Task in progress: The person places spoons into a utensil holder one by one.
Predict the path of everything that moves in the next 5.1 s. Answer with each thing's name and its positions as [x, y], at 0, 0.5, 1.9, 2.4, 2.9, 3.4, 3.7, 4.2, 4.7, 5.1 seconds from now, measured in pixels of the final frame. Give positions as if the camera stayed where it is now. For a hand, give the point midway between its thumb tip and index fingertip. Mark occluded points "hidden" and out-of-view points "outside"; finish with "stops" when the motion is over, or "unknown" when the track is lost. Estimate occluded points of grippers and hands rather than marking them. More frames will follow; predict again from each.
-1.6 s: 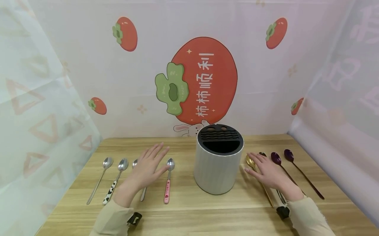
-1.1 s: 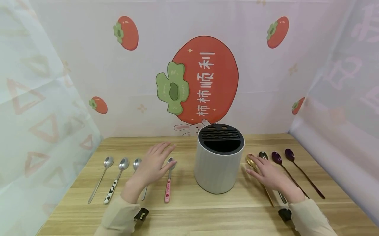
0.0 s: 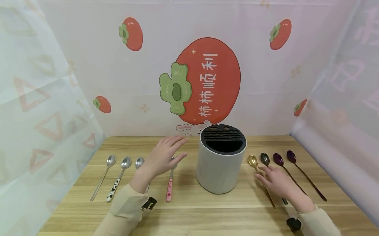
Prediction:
left hand: [187, 147] [192, 143] [205, 139] [208, 141] [210, 143] stops

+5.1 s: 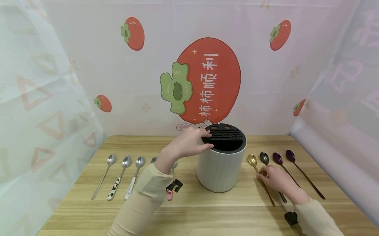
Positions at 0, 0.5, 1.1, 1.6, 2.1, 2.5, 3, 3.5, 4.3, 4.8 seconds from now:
gold spoon: [261, 178] [261, 178] [261, 178] [261, 178] [261, 178] [261, 178] [261, 180] [262, 179] [264, 173] [265, 168]
right hand: [259, 177] [259, 175] [260, 175] [260, 175] [260, 175] [261, 177] [260, 179] [262, 179] [263, 170] [266, 165]

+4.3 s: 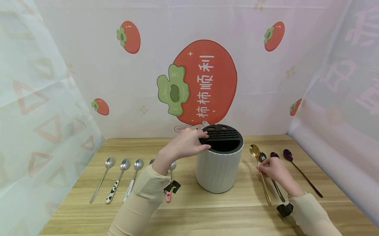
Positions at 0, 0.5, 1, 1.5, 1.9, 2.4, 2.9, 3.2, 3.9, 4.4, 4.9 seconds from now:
gold spoon: [261, 172] [263, 168] [262, 161] [260, 157] [260, 152] [261, 146] [260, 142] [261, 139] [260, 132] [259, 128] [256, 121]
right hand: [261, 170] [263, 165] [261, 158] [260, 153] [261, 148] [261, 143] [260, 140] [261, 137] [260, 131] [258, 126] [255, 119]

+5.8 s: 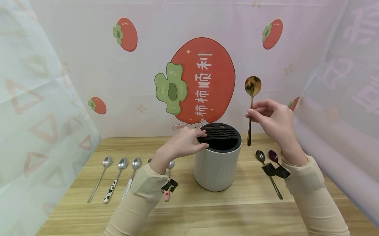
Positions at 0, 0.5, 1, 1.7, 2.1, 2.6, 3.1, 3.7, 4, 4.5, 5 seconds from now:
gold spoon: [251, 111] [248, 108] [244, 107] [242, 113] [243, 117] [243, 121] [241, 125] [240, 131] [239, 132] [238, 136] [214, 144]
right hand: [251, 110] [248, 106] [245, 105] [243, 109] [244, 112] [245, 115] [243, 120] [241, 126] [241, 128] [241, 132] [248, 136]

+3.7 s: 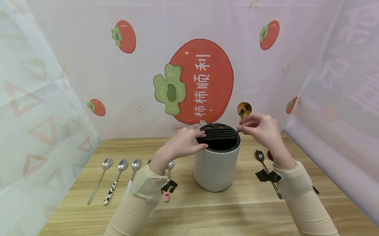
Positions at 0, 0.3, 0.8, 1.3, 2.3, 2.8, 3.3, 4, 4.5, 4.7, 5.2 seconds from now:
gold spoon: [238, 130] [237, 132] [237, 135] [212, 144] stops
right hand: [240, 126] [240, 128] [239, 132] [247, 136] [254, 144] [258, 150] [262, 155] [266, 161] [267, 164] [267, 166] [267, 169]

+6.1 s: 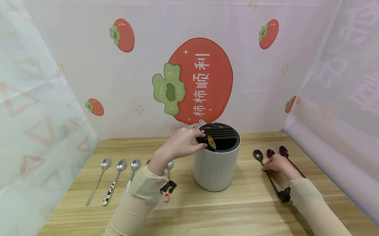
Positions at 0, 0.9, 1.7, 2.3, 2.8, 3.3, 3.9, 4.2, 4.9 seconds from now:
black spoon: [268, 174] [267, 173] [265, 168] [265, 164] [264, 161] [263, 157] [263, 154] [262, 152] [260, 149]
right hand: [266, 170] [265, 170] [266, 165] [264, 162] [263, 157] [262, 154] [262, 151] [262, 149] [261, 145]

